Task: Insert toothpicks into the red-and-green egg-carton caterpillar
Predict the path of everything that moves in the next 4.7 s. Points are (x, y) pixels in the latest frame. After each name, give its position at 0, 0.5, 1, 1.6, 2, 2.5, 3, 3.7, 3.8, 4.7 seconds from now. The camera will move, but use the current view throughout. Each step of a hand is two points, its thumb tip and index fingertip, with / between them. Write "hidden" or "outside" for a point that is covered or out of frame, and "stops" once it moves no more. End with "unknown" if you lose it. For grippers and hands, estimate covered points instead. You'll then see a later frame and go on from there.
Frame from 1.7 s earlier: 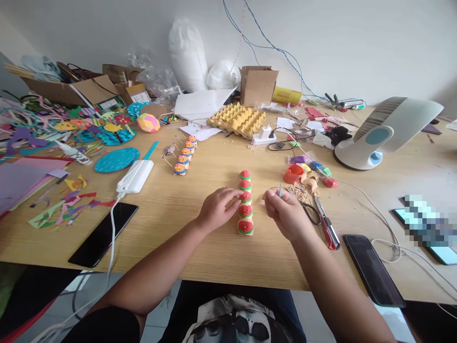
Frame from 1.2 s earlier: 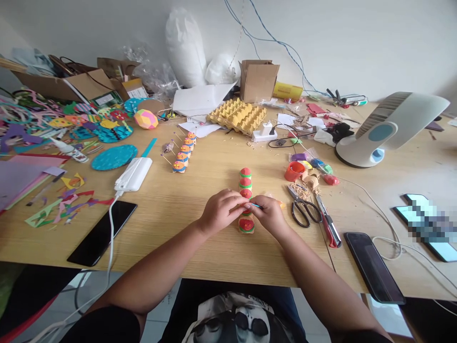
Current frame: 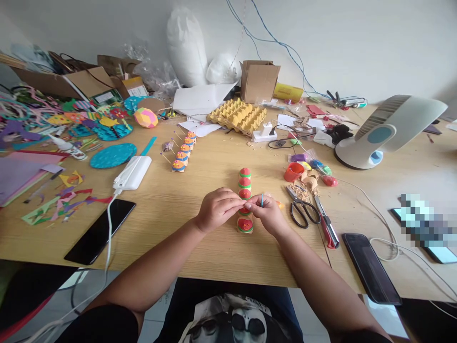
thin blue sculpting tool: (261, 201) (261, 201) (261, 202) (274, 191) (271, 193) (271, 191) (267, 194) (269, 195) (270, 194) (261, 198)
left hand: (242, 205)/(246, 203) (242, 206)/(246, 206) (241, 206)/(248, 205) (237, 198)/(239, 198) (238, 198)/(239, 198) (238, 196)/(239, 196) (237, 196)/(240, 199) (239, 198)/(236, 199) (237, 196)/(236, 200) (239, 200)/(235, 208)
right hand: (245, 204)/(247, 206) (243, 208)/(246, 207) (243, 209)/(245, 209) (263, 186)/(267, 197) (257, 193)/(255, 196) (259, 189)/(258, 196) (257, 189)/(257, 207) (254, 193)/(251, 195) (255, 192)/(253, 195) (250, 197)/(251, 212)

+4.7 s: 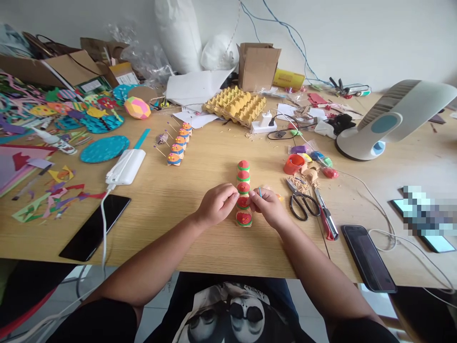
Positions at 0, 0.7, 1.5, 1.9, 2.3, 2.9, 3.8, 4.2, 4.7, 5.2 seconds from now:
thin blue sculpting tool: (260, 192) (260, 192) (259, 191) (258, 190) (256, 190) (261, 185) stops
left hand: (237, 194)/(234, 202) (241, 197)/(242, 197) (242, 197)/(243, 195) (240, 193)/(242, 191) (241, 192)/(241, 193) (239, 191)/(239, 192) (238, 190)/(238, 191) stops
right hand: (249, 191)/(250, 207) (250, 189)/(251, 205) (245, 192)/(251, 199) (244, 190)/(250, 198) (242, 191)/(248, 197) (248, 185)/(252, 190) (248, 183)/(250, 187) stops

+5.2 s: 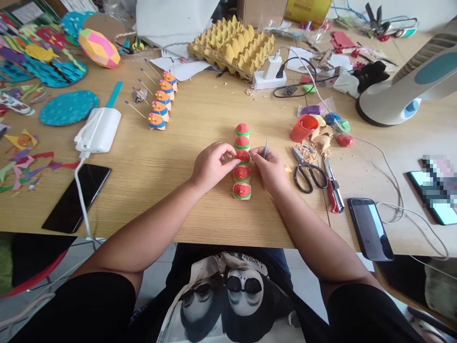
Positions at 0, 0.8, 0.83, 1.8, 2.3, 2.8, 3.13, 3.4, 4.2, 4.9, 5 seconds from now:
thin blue sculpting tool: (266, 149) (271, 152) (268, 153) (270, 153) (274, 153) (260, 164) (263, 161) stops
red-and-green egg-carton caterpillar: (242, 161) (242, 161) (242, 161) (234, 167) (236, 174) stops
left hand: (238, 160)/(234, 157) (227, 149)/(227, 143) (227, 148)/(227, 142) (227, 148)/(230, 148) (229, 150)/(228, 155) (246, 168)/(245, 166) (241, 163)/(242, 165) (240, 163)/(242, 162) (238, 161)/(238, 165) (242, 167)/(246, 163) (242, 168)/(246, 162)
right hand: (249, 151)/(251, 155) (259, 145)/(257, 155) (258, 147)/(256, 156) (255, 148)/(258, 163) (262, 142)/(268, 168) (243, 157)/(251, 178) (249, 154)/(248, 170) (244, 159)/(246, 166) (252, 154)/(243, 164) (243, 164)/(242, 169) (243, 165)/(244, 168)

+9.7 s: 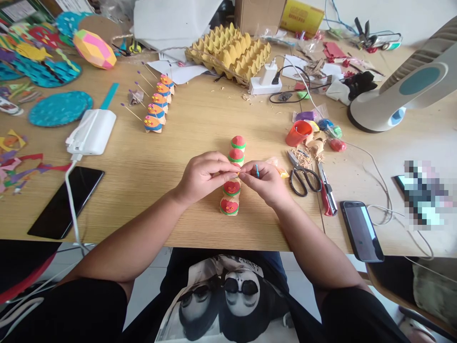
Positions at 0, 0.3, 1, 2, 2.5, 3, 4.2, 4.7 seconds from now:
thin blue sculpting tool: (257, 171) (258, 171) (258, 169) (264, 157) (253, 153) (253, 153) (256, 156) (252, 161)
left hand: (237, 174)/(240, 172) (237, 173)/(238, 171) (237, 173)/(238, 172) (232, 159)/(232, 158) (232, 157)/(234, 157) (232, 157)/(235, 157) (228, 152)/(229, 150) (236, 165)/(239, 163)
right hand: (236, 175)/(239, 176) (237, 173)/(238, 174) (237, 171)/(237, 174) (247, 154)/(249, 160) (243, 151)/(245, 159) (242, 151)/(244, 159) (240, 156)/(243, 160) (236, 164)/(238, 168)

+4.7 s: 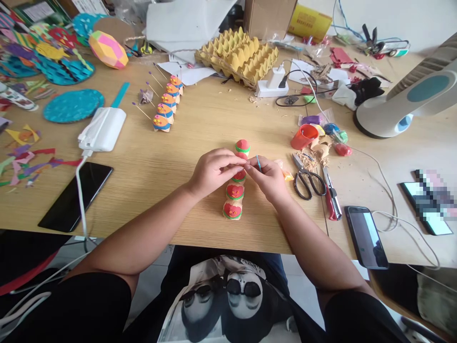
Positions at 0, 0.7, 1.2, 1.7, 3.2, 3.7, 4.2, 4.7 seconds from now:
thin blue sculpting tool: (258, 163) (258, 163) (279, 148) (283, 155) (263, 158) (264, 156) (261, 159) (262, 159)
left hand: (242, 166)/(245, 164) (242, 167)/(244, 168) (231, 151)/(231, 153) (236, 155)/(236, 159) (235, 150)/(235, 154) stops
right hand: (242, 165)/(244, 170) (243, 168)/(243, 173) (269, 149)/(271, 137) (274, 145)/(268, 143) (249, 153)/(244, 157) (250, 153)/(249, 163) stops

